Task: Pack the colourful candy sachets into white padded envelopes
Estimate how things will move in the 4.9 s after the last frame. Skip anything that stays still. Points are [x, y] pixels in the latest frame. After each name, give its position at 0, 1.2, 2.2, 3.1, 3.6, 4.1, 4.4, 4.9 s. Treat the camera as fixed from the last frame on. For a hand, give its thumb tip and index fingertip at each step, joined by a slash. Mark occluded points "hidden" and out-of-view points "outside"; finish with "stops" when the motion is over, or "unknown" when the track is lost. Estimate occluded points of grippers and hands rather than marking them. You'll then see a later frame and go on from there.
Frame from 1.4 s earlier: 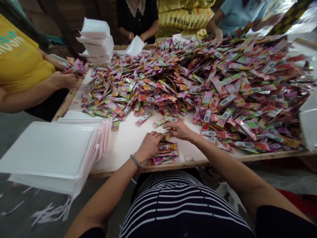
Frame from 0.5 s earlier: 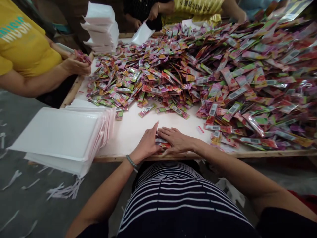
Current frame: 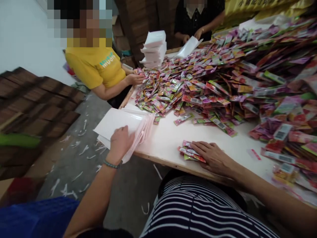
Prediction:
bunch of colourful candy sachets: [191, 152] [204, 153] [189, 118] hidden hidden hidden hidden hidden
white padded envelope: [117, 125] [175, 127] [198, 114] [180, 154] [194, 151] stops
bunch of colourful candy sachets: hidden hidden hidden hidden [207, 120] [205, 121] [218, 125] [211, 128]
left hand: [134, 133]/[130, 130] [194, 139]/[195, 138] [189, 105]/[184, 106] [191, 154]/[193, 157] [194, 115]/[187, 111] [194, 123]/[195, 120] [201, 121]/[197, 117] [211, 128]/[213, 127]
right hand: [200, 159]/[189, 145] [209, 149]/[198, 141] [241, 86]/[208, 92] unknown

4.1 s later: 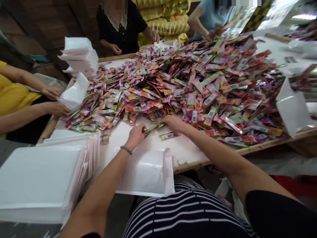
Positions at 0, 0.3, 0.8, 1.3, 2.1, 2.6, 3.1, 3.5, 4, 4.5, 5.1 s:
white padded envelope: [145, 172] [145, 172] [145, 172] [145, 172] [145, 172] [145, 172] [145, 172] [145, 172] [145, 172] [136, 179] [131, 173]
bunch of colourful candy sachets: [154, 128] [164, 128] [160, 133] [166, 141] [165, 145] [168, 139] [168, 139] [169, 138] [162, 136] [171, 132] [159, 150]
left hand: [146, 133]/[146, 129] [151, 129]/[147, 126] [159, 133]/[161, 131] [159, 144]/[163, 138] [160, 145]/[166, 142] [164, 147]/[166, 138] [164, 147]/[166, 140] [165, 147]/[166, 140] [159, 138]/[161, 122] [152, 172]/[155, 167] [159, 169]/[156, 144]
right hand: [167, 124]/[164, 125] [171, 131]/[167, 126] [161, 141]/[159, 139] [179, 131]/[174, 131] [168, 124]/[168, 125] [179, 121]/[176, 120] [181, 118]/[178, 118] [164, 131]/[164, 128] [163, 143]/[159, 129] [171, 139]/[167, 131] [160, 156]/[156, 154]

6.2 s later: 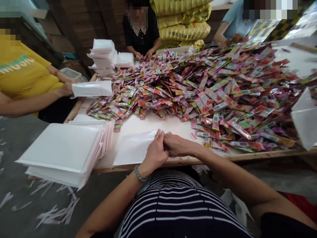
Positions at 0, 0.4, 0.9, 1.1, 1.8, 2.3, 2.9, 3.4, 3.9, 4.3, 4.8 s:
white padded envelope: [138, 148] [149, 121] [154, 114] [150, 122] [161, 108] [168, 120] [186, 120] [175, 153] [175, 154] [183, 155] [182, 151]
bunch of colourful candy sachets: [158, 120] [155, 110] [156, 112] [153, 103] [164, 108] [173, 126] hidden hidden hidden hidden hidden
left hand: [165, 151]/[163, 130] [151, 131]/[145, 107] [161, 119]/[142, 104] [148, 130]/[125, 107] [160, 133]/[156, 121] [167, 141]/[163, 124] [172, 124]/[172, 130] [158, 138]/[164, 139] [163, 126]/[163, 131] [171, 125]/[173, 123] [168, 126]/[167, 126]
right hand: [166, 148]/[161, 144] [191, 95]/[186, 78] unknown

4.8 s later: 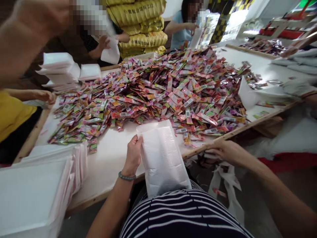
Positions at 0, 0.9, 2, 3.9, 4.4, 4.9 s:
left hand: [145, 135]/[145, 135] [144, 143]/[143, 144] [143, 145]/[146, 156] [128, 152]/[126, 150] [114, 133]/[110, 126] [136, 163]/[139, 152]
right hand: [204, 141]/[203, 142] [165, 138]/[165, 136] [173, 143]/[167, 144] [151, 125]/[150, 127] [135, 125]/[131, 125] [148, 134]/[138, 132]

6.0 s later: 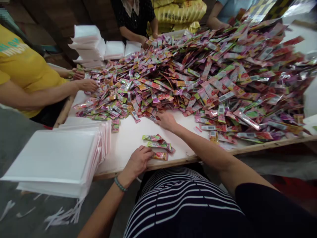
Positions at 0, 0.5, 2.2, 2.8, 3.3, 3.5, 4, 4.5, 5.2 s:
bunch of colourful candy sachets: [158, 147] [163, 146] [166, 148] [169, 144] [169, 145] [168, 145] [170, 144] [174, 146] [172, 147]
green and pink candy sachet: hidden hidden hidden hidden hidden hidden hidden [178, 120] [187, 128]
left hand: [150, 155]/[156, 155] [154, 152]/[158, 139] [164, 154]/[165, 140] [168, 154]/[167, 140] [168, 156]/[169, 143] [170, 153]/[168, 143] [177, 154]/[173, 138] [179, 157]/[176, 145] [178, 155]/[176, 148]
right hand: [156, 121]/[157, 117] [167, 144]/[162, 139] unknown

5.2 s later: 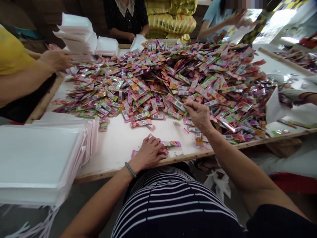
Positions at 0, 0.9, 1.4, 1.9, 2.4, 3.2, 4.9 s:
bunch of colourful candy sachets: [161, 148] [158, 149] [159, 149] [158, 146] [152, 147] [150, 140] [116, 134]
white padded envelope: [32, 155] [32, 155] [32, 155] [32, 155] [32, 155] [88, 146] [111, 134]
left hand: [166, 156]/[164, 149] [158, 159]/[158, 133] [142, 158]/[144, 139] [150, 156]/[147, 137] [119, 145]/[115, 136] [110, 146]/[114, 144] [94, 117]/[96, 110]
right hand: [182, 108]/[179, 108] [157, 144]/[152, 140] [177, 138]/[175, 135] [162, 150]/[159, 134] [159, 151]/[149, 142] [153, 146]/[145, 134] [153, 100]/[149, 100]

